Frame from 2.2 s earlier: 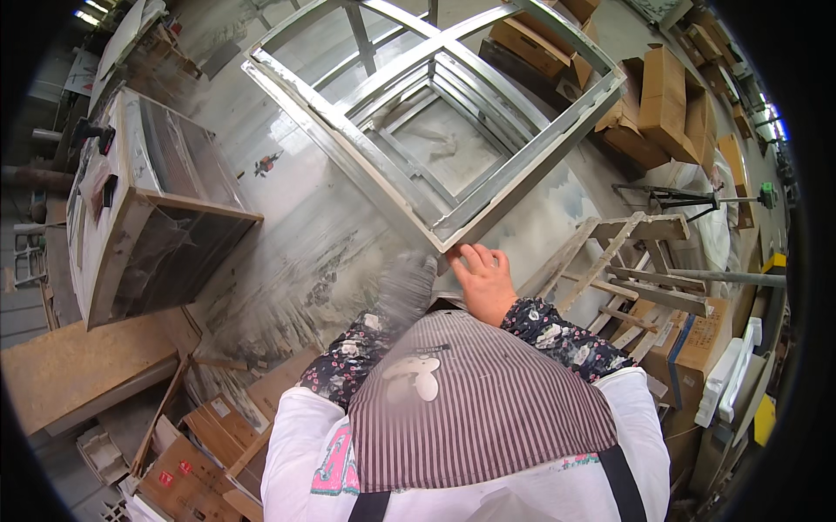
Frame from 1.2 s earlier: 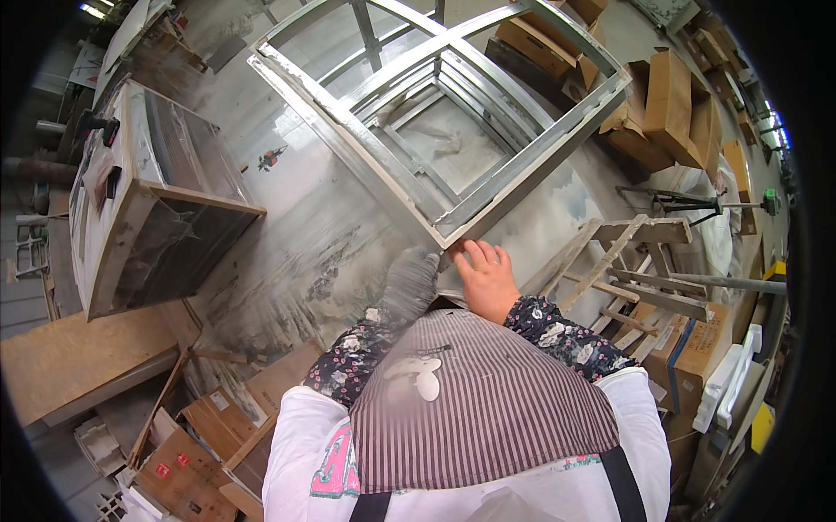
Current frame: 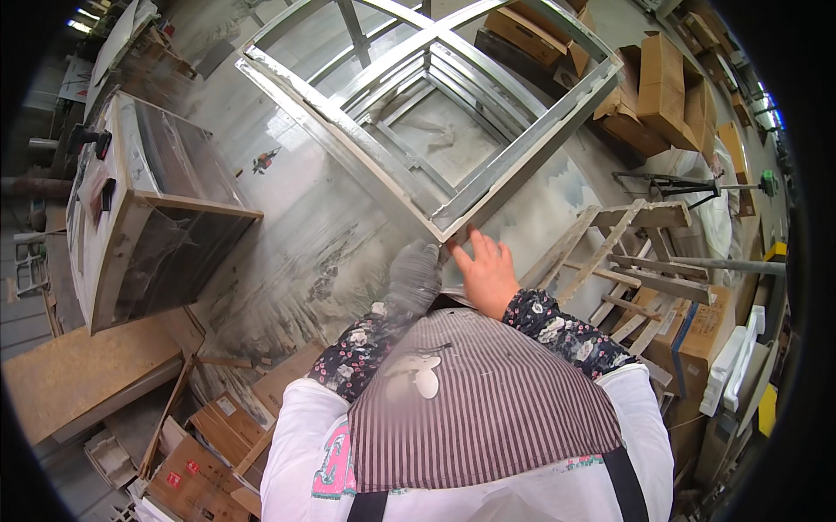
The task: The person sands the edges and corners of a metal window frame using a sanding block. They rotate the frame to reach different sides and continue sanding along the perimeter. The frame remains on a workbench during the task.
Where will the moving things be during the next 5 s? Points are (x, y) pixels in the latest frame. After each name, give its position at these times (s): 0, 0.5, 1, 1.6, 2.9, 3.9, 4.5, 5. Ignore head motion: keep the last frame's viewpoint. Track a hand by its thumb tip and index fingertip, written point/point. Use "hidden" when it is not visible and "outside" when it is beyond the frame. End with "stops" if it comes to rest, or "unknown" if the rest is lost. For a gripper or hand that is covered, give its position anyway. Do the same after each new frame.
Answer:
small thin sanding piece: hidden hidden hidden hidden (445, 257) (439, 272) (460, 303) hidden
left hand: (433, 262)/(434, 253) (430, 265)/(430, 256) (430, 258)/(429, 254) (433, 278)/(435, 271) (430, 254)/(431, 248) (420, 273)/(418, 271) (420, 273)/(419, 257) (419, 260)/(415, 252)
right hand: (469, 272)/(454, 245) (471, 275)/(453, 248) (468, 276)/(452, 249) (486, 274)/(482, 244) (458, 261)/(458, 259) (448, 283)/(448, 281) (465, 295)/(466, 289) (475, 305)/(473, 300)

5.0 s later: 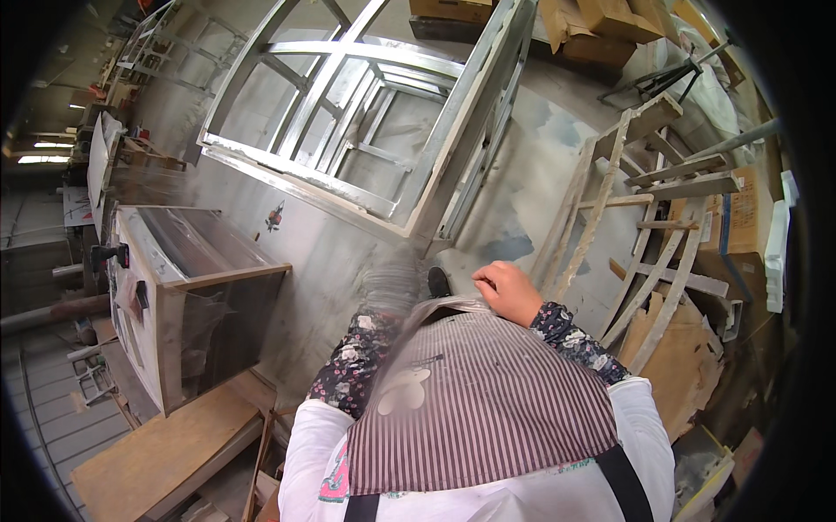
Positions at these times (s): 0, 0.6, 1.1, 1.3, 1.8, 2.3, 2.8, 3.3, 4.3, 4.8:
small thin sanding piece: hidden hidden hidden hidden hidden hidden hidden (467, 274) (518, 260) (518, 264)
left hand: (412, 259)/(407, 254) (406, 253)/(399, 250) (408, 258)/(403, 257) (407, 255)/(401, 252) (398, 260)/(397, 257) (399, 256)/(401, 251) (406, 259)/(399, 258) (459, 284)/(455, 280) (462, 259)/(454, 248) (424, 263)/(418, 259)

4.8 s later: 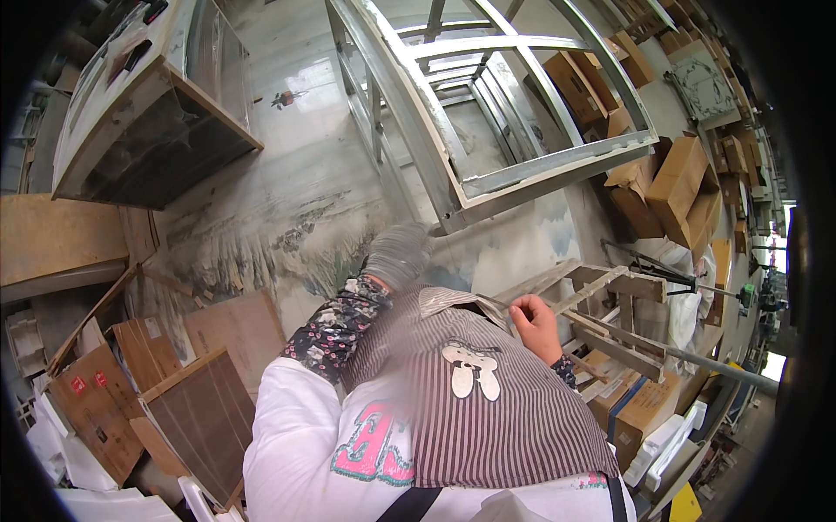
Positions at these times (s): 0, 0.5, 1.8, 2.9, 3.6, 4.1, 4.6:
small thin sanding piece: (494, 301) (486, 298) (530, 300) (643, 176) (643, 160) (642, 143) (644, 141)
left hand: (431, 239)/(425, 232) (465, 235)/(461, 226) (525, 252)/(524, 249) (638, 169)/(636, 163) (639, 170)/(636, 166) (634, 146)/(636, 144) (633, 144)/(638, 144)
right hand: (511, 309)/(513, 308) (505, 307)/(507, 306) (536, 317)/(532, 314) (652, 185)/(650, 185) (650, 158)/(650, 155) (648, 138)/(649, 135) (651, 136)/(653, 136)

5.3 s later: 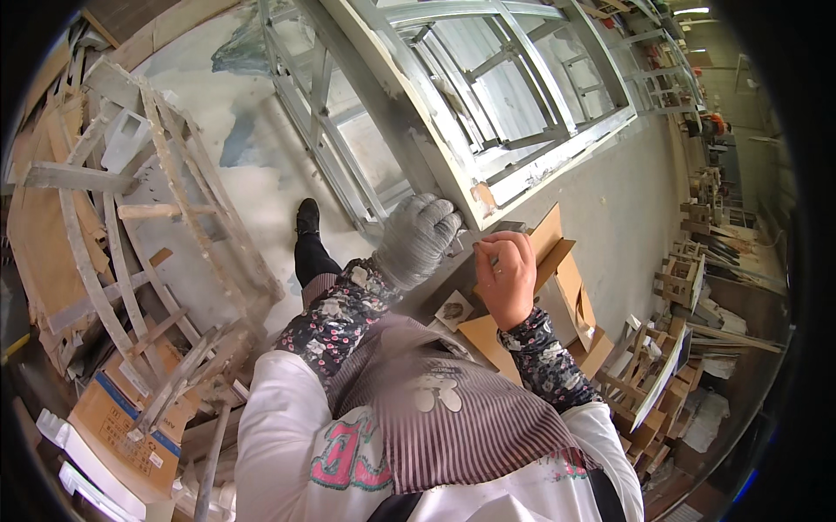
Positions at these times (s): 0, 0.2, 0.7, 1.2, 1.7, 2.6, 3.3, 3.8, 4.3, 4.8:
small thin sanding piece: (464, 240) (465, 237) (457, 253) (471, 268) (454, 234) (442, 239) (448, 220) (439, 219) stops
left hand: (450, 236)/(456, 216) (445, 231)/(454, 215) (430, 219)/(433, 194) (442, 256)/(448, 235) (437, 231)/(445, 216) (422, 242)/(420, 230) (433, 227)/(438, 221) (418, 226)/(422, 225) (415, 227)/(415, 228) (409, 229)/(414, 228)
right hand: (481, 248)/(486, 247) (481, 247)/(485, 245) (474, 265)/(479, 261) (478, 278)/(485, 276) (461, 245)/(470, 242) (458, 244)/(460, 240) (457, 219)/(463, 216) (450, 223)/(455, 213) stops

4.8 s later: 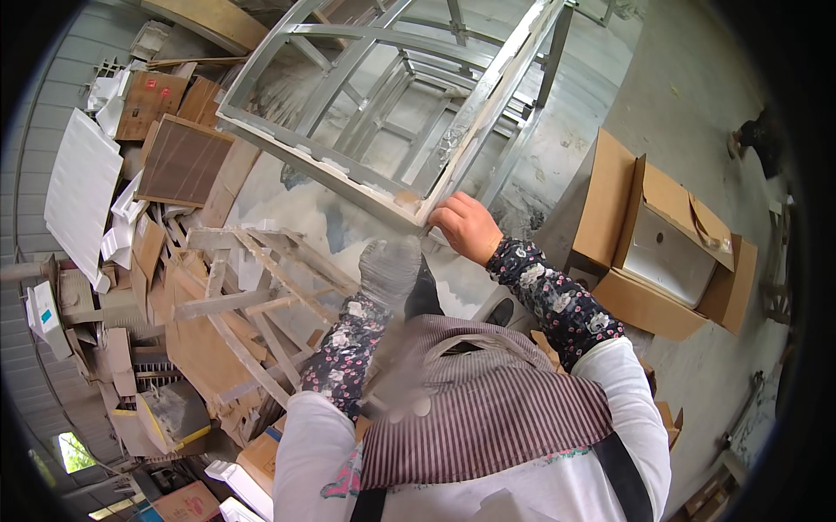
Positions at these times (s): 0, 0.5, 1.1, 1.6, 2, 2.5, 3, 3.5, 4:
small thin sanding piece: (427, 228) (425, 228) (427, 226) (456, 264) (510, 256) (494, 257) (442, 250) hidden hidden
left hand: (411, 246)/(408, 243) (414, 247)/(412, 241) (417, 244)/(413, 244) (437, 267)/(431, 261) (472, 297)/(464, 268) (453, 278)/(449, 260) (430, 277)/(430, 267) (420, 243)/(414, 235) (418, 240)/(407, 236)
right hand: (439, 223)/(433, 219) (440, 220)/(434, 218) (454, 230)/(436, 220) (476, 268)/(469, 261) (516, 272)/(517, 263) (496, 269)/(499, 258) (457, 269)/(450, 256) (519, 319)/(519, 315) (528, 335)/(526, 331)

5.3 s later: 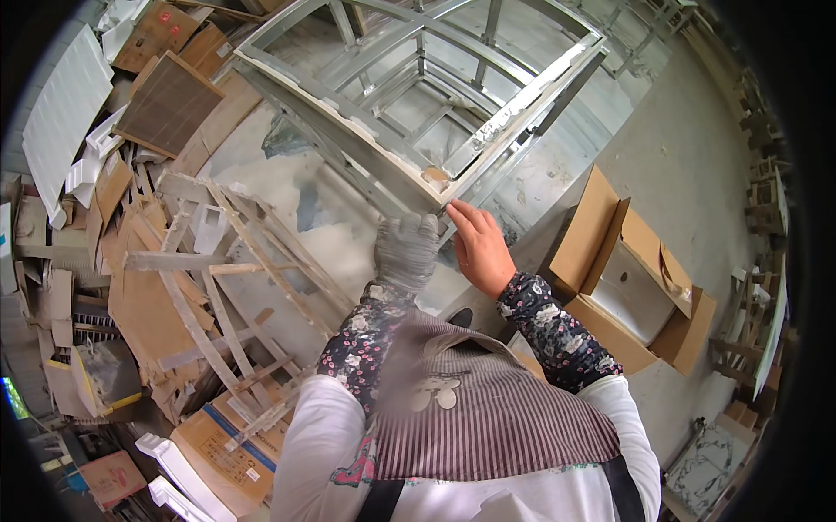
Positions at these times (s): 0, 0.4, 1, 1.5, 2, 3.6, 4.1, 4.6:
small thin sanding piece: (441, 215) (441, 218) (444, 229) (446, 221) (522, 281) hidden hidden hidden
left hand: (429, 230)/(428, 217) (430, 226)/(427, 219) (426, 219)/(427, 208) (426, 212)/(424, 202) (498, 287)/(490, 277) (555, 86)/(553, 83) (558, 91)/(554, 86) (579, 68)/(575, 71)
right hand: (463, 239)/(448, 208) (466, 243)/(449, 208) (462, 229)/(459, 223) (459, 221)/(457, 217) (532, 287)/(532, 281) unknown

